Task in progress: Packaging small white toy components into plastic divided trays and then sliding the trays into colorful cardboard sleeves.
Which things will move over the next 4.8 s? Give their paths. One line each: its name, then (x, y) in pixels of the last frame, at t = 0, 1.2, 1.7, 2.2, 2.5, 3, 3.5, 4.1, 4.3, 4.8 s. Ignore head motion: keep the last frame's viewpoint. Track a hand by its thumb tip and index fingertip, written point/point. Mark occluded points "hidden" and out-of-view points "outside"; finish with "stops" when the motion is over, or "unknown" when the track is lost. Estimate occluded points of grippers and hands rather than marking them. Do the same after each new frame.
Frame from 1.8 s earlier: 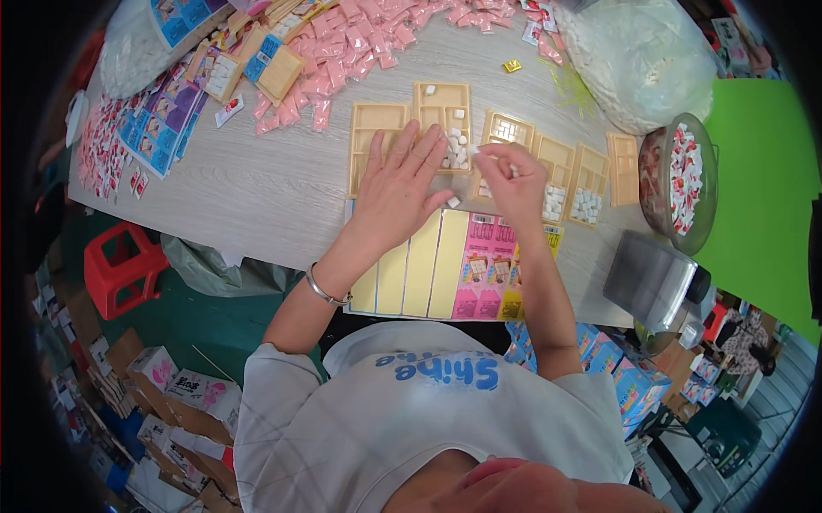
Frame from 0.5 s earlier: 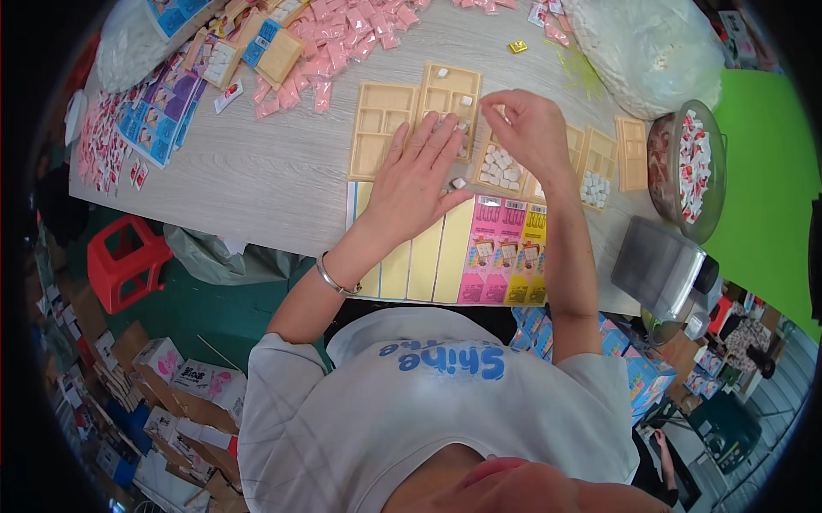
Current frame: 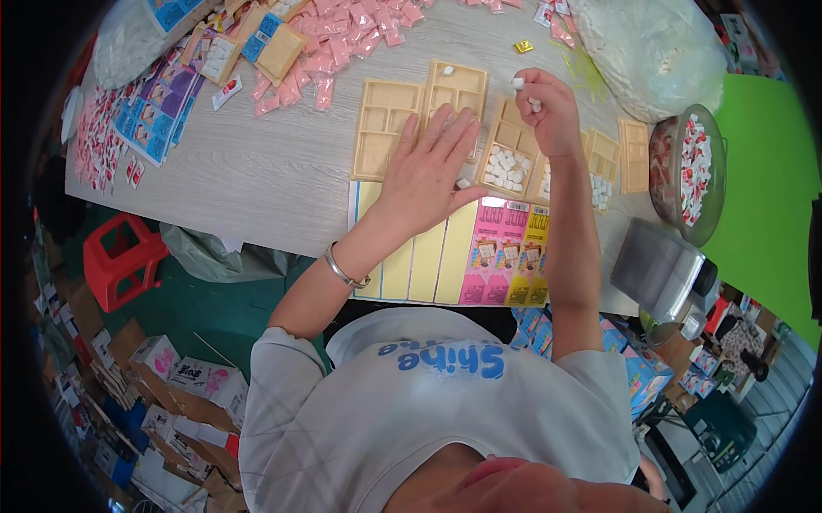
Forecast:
handful of small white pieces: hidden hidden hidden (649, 56) (681, 93) (409, 141) (378, 167) (391, 166) (397, 164) (384, 166)
right hand: (524, 78)/(511, 88) (467, 179)/(466, 176) (673, 66)/(667, 57) (641, 40)/(648, 32) (677, 68)/(669, 63) (425, 100)/(418, 102) (408, 120)/(400, 119) (423, 159)/(416, 145) (430, 156)/(422, 145) (678, 68)/(681, 65)

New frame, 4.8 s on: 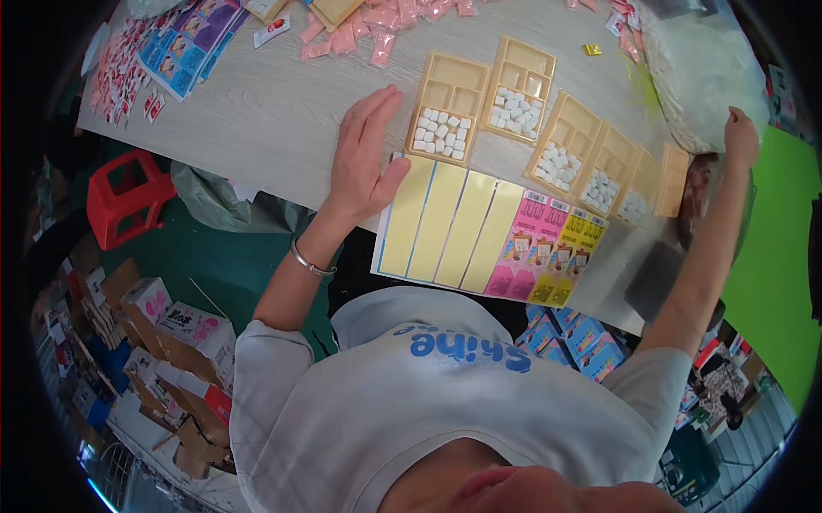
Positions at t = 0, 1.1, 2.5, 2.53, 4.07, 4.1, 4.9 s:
beige divided plastic tray: (518, 90) (518, 90) (518, 90) (518, 90) (518, 90) (518, 90) (522, 106)
handful of small white pieces: (442, 133) (442, 133) (448, 140) (449, 141) hidden hidden (460, 112)
left hand: (416, 159)/(398, 95) (439, 164)/(440, 109) (450, 178)/(451, 119) (451, 177)/(452, 119) (467, 177)/(474, 111) (482, 173)/(491, 108) (539, 186)/(534, 116)
right hand: (731, 111)/(734, 108) (528, 115)/(527, 100) (476, 135)/(470, 124) (476, 135)/(470, 123) (685, 108)/(691, 102) (694, 106)/(700, 100) (665, 139)/(665, 138)

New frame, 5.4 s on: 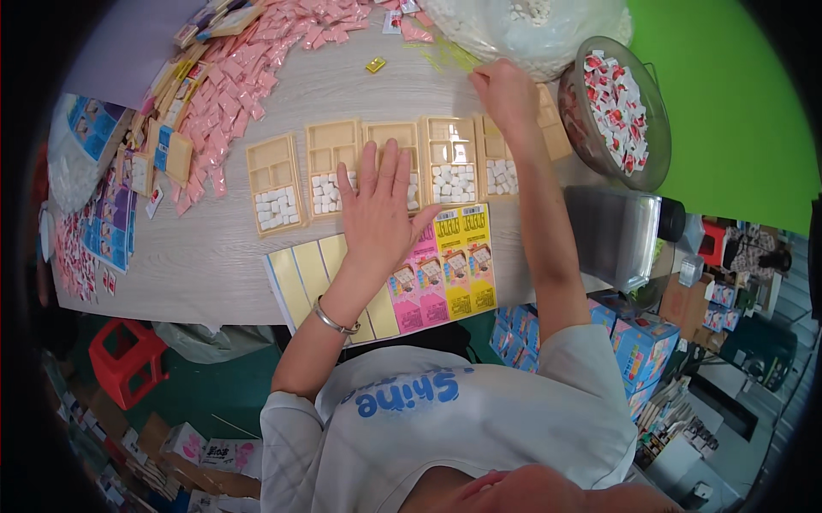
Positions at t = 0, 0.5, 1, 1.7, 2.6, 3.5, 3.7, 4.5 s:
left hand: (435, 210)/(401, 152) (430, 247)/(391, 187) (418, 288)/(417, 260) (414, 282)/(414, 259) (286, 192)/(266, 161) (294, 194)/(274, 174) (297, 195)/(275, 175) (311, 203)/(276, 160)
right hand: (479, 77)/(480, 74) (488, 106)/(487, 104) (485, 74)/(494, 75) (420, 75)/(416, 72) (429, 54)/(432, 55) (337, 50)/(330, 44) (358, 70)/(347, 67) (335, 44)/(332, 38)

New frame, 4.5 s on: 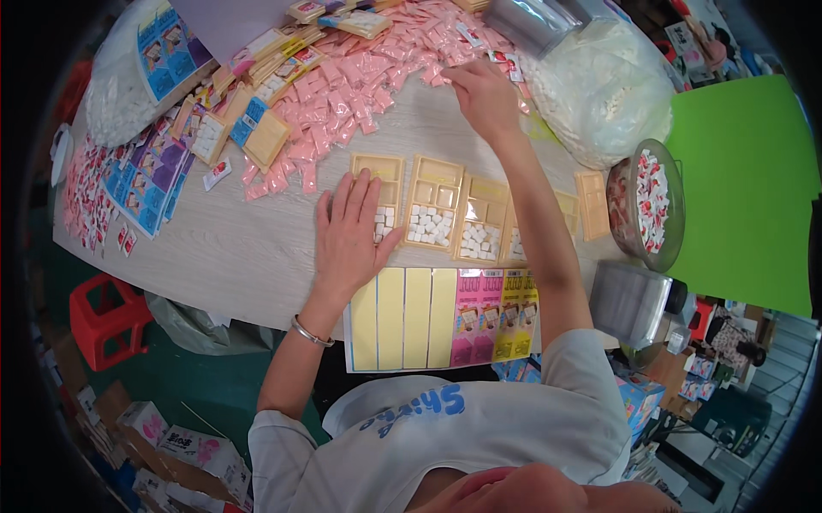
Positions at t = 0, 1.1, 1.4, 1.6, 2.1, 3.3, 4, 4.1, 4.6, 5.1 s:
pink sachet: (448, 77) (375, 171) stops
pink sachet: hidden (390, 104) (441, 132) (436, 168) hidden (433, 161) stops
pink sachet: hidden hidden hidden hidden (469, 90) (489, 191) stops
pink sachet: hidden hidden hidden hidden hidden hidden (460, 79) (495, 114) (534, 198) (534, 198)
pink sachet: hidden hidden hidden hidden hidden hidden (415, 97) (414, 100) (530, 224) (556, 201)
left hand: (396, 230)/(374, 180) (406, 234)/(377, 180) (412, 220)/(382, 173) (408, 220)/(383, 175) (451, 208)/(444, 162) (429, 87)/(418, 80) (419, 99)/(408, 93) (416, 101)/(405, 95) (526, 227)/(527, 213) (540, 246)/(535, 198)
right hand: (451, 87)/(449, 80) (391, 99)/(405, 95) (450, 132)/(457, 128) (448, 169)/(452, 158) (468, 94)/(473, 94) (517, 184)/(517, 173) (455, 89)/(465, 92) (493, 117)/(498, 119) (544, 220)/(542, 207) (566, 198)/(571, 195)

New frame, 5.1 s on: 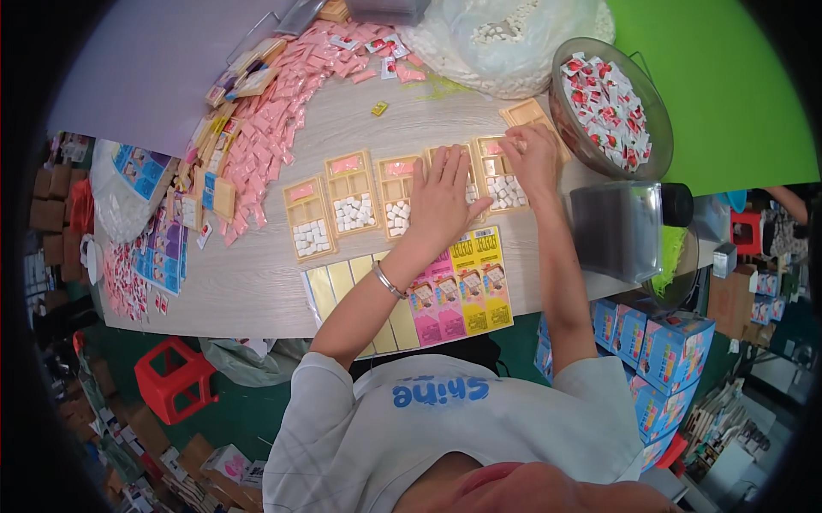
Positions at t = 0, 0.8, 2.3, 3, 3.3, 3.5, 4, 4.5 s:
strawberry-print sachet: hidden (395, 50) (496, 144) stops
strawberry-print sachet: hidden hidden hidden (397, 44) (412, 47) (403, 117) (459, 148) (452, 159)
left hand: (488, 199)/(462, 153) (371, 291)/(350, 258) (430, 201)/(426, 196) (367, 160)/(362, 156) (367, 148)/(363, 144) (382, 130)/(379, 128) (447, 178)/(447, 154) (466, 198)/(450, 158)
right hand: (502, 140)/(507, 134) (386, 70)/(402, 66) (504, 137)/(511, 135) (397, 50)/(405, 48) (413, 50)/(413, 44) (414, 109)/(411, 106) (467, 145)/(470, 138) (379, 49)/(378, 43)

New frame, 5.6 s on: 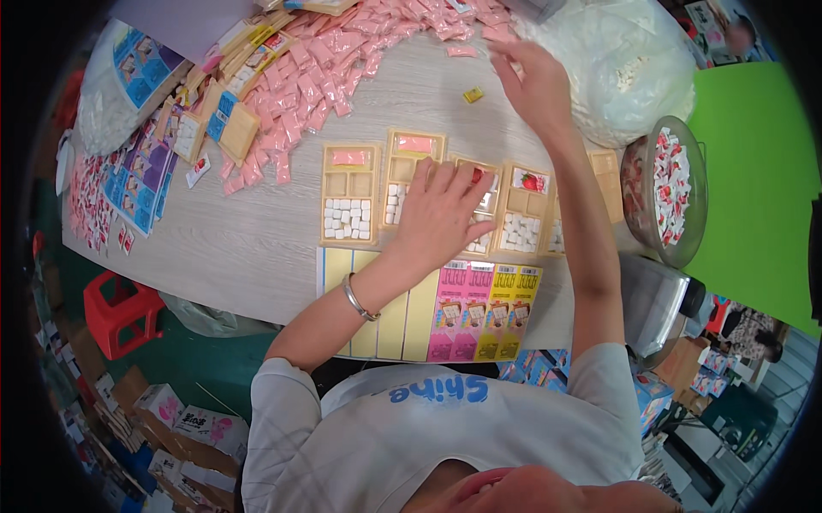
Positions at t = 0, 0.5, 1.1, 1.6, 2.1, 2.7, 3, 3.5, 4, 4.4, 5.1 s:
strawberry-print sachet: hidden (474, 29) (421, 154) stops
strawberry-print sachet: hidden hidden hidden (655, 141) (585, 116) (351, 167) (365, 171) (389, 177) stops
left hand: (491, 223)/(486, 174) (407, 205)/(390, 158) (412, 214)/(400, 165) (449, 211)/(432, 158) (345, 208)/(323, 172) (372, 196)/(346, 150) (388, 199)/(366, 149) (460, 294)/(459, 236) (440, 331)/(440, 285) (440, 321)/(445, 281) (537, 337)/(548, 321)
right hand: (495, 60)/(495, 48) (482, 44)/(480, 41) (512, 115)/(523, 107) (651, 159)/(656, 156) (602, 116)/(598, 110) (385, 158)/(384, 147) (581, 292)/(588, 279) (583, 339)/(594, 329) (648, 317)/(662, 308) (662, 304)/(657, 300) (659, 302)/(658, 298)

